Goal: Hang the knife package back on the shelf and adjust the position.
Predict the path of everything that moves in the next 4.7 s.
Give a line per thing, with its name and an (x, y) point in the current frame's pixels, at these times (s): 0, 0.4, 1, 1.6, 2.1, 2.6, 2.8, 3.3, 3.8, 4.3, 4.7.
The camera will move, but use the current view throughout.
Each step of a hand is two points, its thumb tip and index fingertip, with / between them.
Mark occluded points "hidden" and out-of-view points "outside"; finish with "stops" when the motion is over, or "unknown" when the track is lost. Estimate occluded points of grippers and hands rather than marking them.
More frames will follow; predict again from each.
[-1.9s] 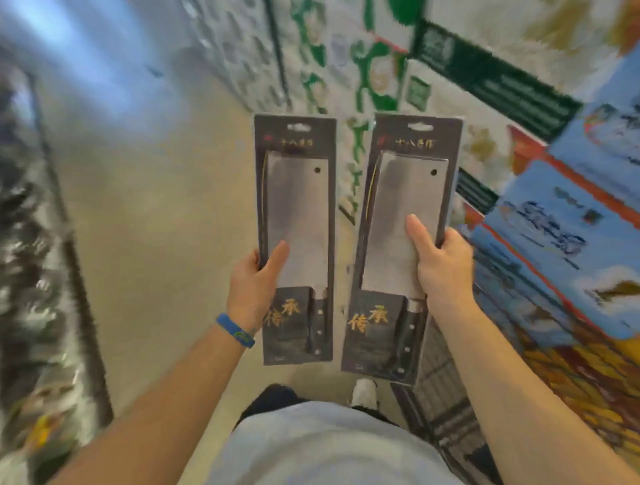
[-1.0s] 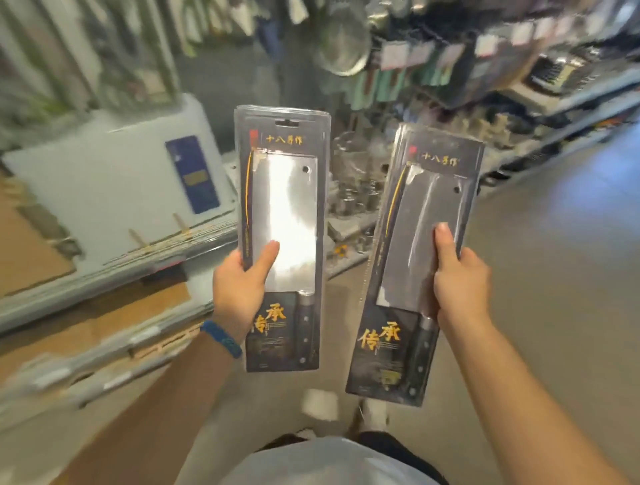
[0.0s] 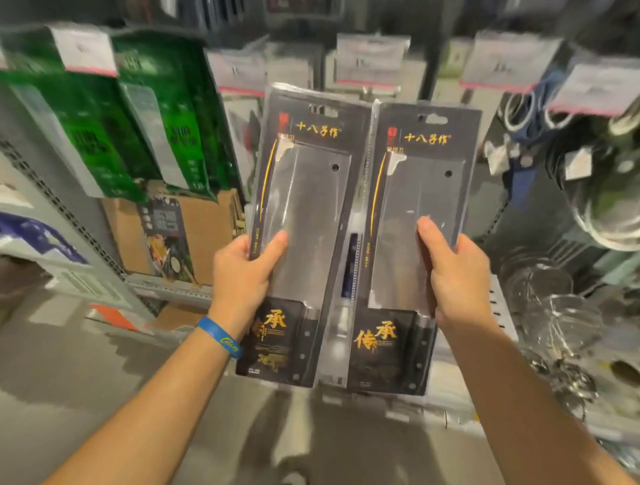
black cleaver package with gold lettering: (300, 238) outside outside outside outside outside outside outside outside outside hidden
black cleaver package with gold lettering: (412, 250) outside outside outside outside outside outside outside outside outside outside
left hand: (282, 232)/(279, 247) outside/(214, 30) outside outside outside outside outside outside outside outside unknown
right hand: (423, 218)/(429, 243) outside/(453, 6) outside unknown

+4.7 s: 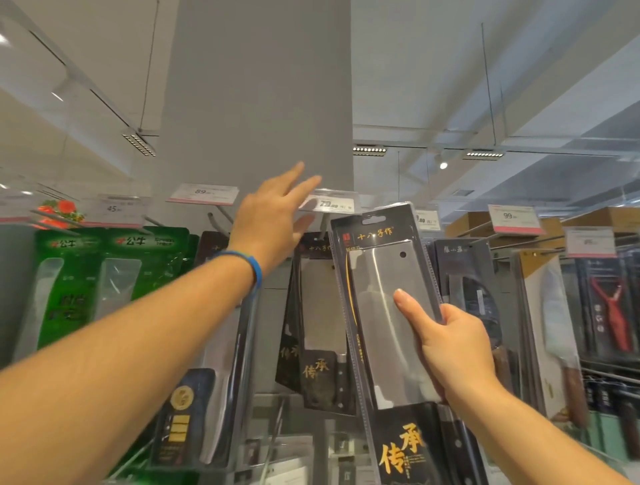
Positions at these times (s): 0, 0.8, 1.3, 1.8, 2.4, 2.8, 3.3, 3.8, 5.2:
black cleaver package with gold lettering: (400, 360) (345, 354) (345, 348) (350, 344) (329, 349) (323, 345) (317, 343) (322, 319) (322, 319)
black cleaver packages with gold seal: (208, 360) (208, 360) (208, 360) (208, 360) (208, 360) (208, 360) (208, 360) (208, 360) (240, 339)
left hand: (313, 209)/(313, 181) (316, 193)/(325, 193) (316, 193)/(323, 193) (317, 195)/(323, 187) (314, 212)/(324, 191) (315, 213)/(325, 194) (248, 298)/(256, 289) outside (264, 357)/(203, 305)
right hand: (398, 293)/(421, 329) (339, 298)/(375, 331) (341, 279)/(358, 312) (346, 281)/(371, 317) (327, 284)/(356, 300) (323, 292)/(348, 308) (332, 351)/(353, 331) outside (257, 328)/(250, 321)

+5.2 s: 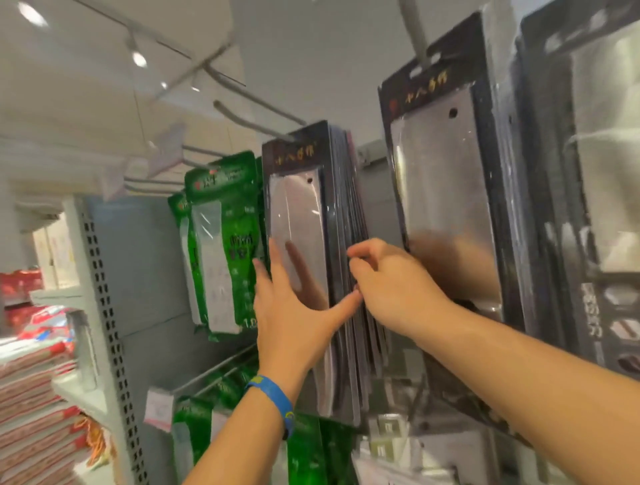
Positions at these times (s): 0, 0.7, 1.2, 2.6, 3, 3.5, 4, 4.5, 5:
black cleaver packages with gold seal: (312, 275) (291, 247) (304, 244) (301, 256) (302, 256) (303, 255) (294, 270) stops
left hand: (364, 293)/(271, 235) (346, 297)/(252, 231) (351, 289)/(252, 220) (355, 288)/(250, 228) (356, 289)/(244, 230) (355, 293)/(245, 234) (347, 292)/(244, 234) stops
right hand: (353, 253)/(345, 245) (306, 252)/(304, 247) (338, 186)/(344, 179) (343, 167)/(341, 168) (328, 174)/(331, 172) (324, 178)/(326, 176) (337, 191)/(347, 186) (338, 191)/(333, 182) (345, 189)/(353, 182)

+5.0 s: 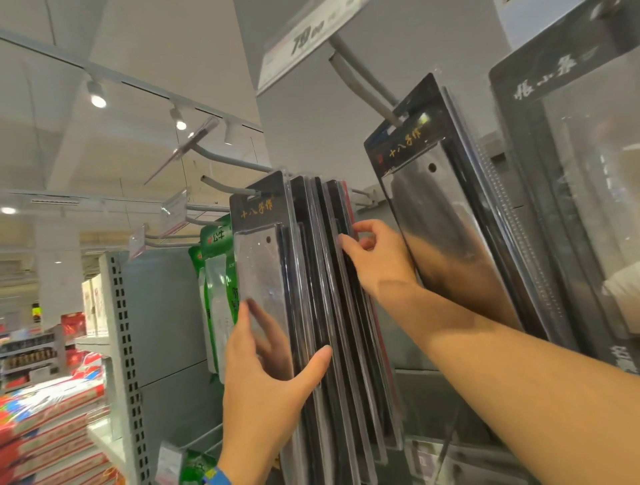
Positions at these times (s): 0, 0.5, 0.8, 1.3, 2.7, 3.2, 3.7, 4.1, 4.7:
black cleaver package with gold lettering: (460, 260) (460, 260) (460, 260) (460, 260) (443, 310) (432, 306) (444, 321) (439, 317) (434, 318)
black cleaver packages with gold seal: (283, 325) (285, 324) (283, 322) (285, 326) (301, 320) stops
left hand: (332, 357)/(236, 296) (335, 358)/(240, 297) (333, 354)/(245, 295) (334, 354)/(247, 299) (414, 266)/(402, 252) (413, 267)/(405, 260) (404, 279)/(388, 259) (418, 251)/(411, 255) (406, 260)/(398, 261)
right hand: (342, 236)/(351, 229) (336, 241)/(334, 228) (335, 241)/(336, 232) (346, 237)/(344, 221) (447, 286)/(519, 202) (436, 289)/(508, 193) (441, 282)/(467, 250) (439, 254)/(449, 225) (499, 231)/(443, 272)

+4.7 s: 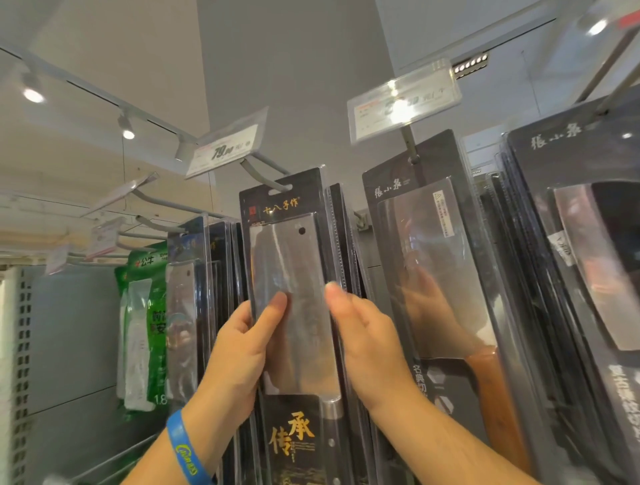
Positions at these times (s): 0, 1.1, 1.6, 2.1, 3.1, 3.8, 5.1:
black cleaver package with gold lettering: (298, 345) (301, 345) (303, 342) (296, 344) (283, 337) hidden hidden
left hand: (286, 301)/(290, 300) (285, 308)/(284, 290) (321, 327)/(231, 270) (346, 337)/(246, 270) (584, 463)/(573, 438) outside outside
right hand: (333, 289)/(314, 311) (343, 274)/(337, 275) (338, 275)/(328, 264) (342, 274)/(333, 266) outside outside outside

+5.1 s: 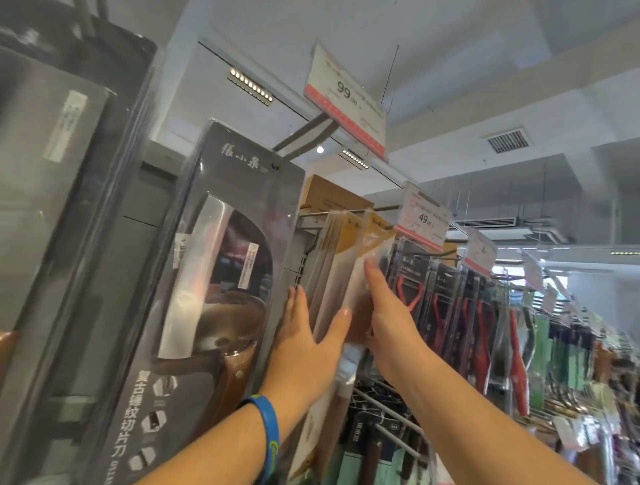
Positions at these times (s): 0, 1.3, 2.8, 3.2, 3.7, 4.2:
yellow and white knife packages: (340, 325) (335, 334) (336, 346) (337, 345) (337, 347) (343, 350)
left hand: (345, 310)/(301, 279) (356, 335)/(298, 285) (299, 314)/(300, 295) (301, 321)/(309, 311) (295, 321)/(307, 318) (301, 318)/(308, 308)
right hand: (359, 261)/(357, 276) (336, 286)/(352, 283) (330, 292)/(386, 271) (318, 299)/(377, 275) (315, 293)/(379, 274) (312, 313)/(400, 273)

